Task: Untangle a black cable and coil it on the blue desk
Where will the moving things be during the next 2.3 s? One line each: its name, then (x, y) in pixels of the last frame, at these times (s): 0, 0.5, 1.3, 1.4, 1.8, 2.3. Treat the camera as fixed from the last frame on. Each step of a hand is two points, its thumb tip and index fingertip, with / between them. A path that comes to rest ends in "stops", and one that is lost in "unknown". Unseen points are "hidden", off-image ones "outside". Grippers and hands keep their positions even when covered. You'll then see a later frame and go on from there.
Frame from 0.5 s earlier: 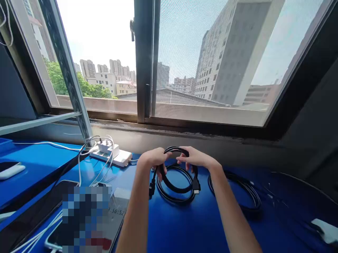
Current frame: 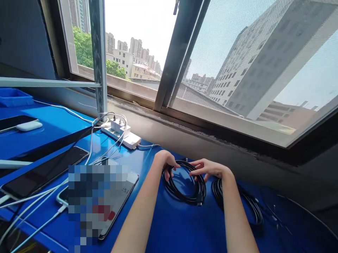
coiled black HDMI cable: (185, 182) (183, 180) (185, 182) (185, 182) (185, 180) (179, 175)
left hand: (181, 169)/(177, 172) (172, 169)/(169, 164) unknown
right hand: (190, 172)/(183, 168) (186, 168)/(184, 169) (183, 171)/(179, 167) (184, 169)/(180, 167) (186, 165)/(182, 164) (182, 159)/(178, 156)

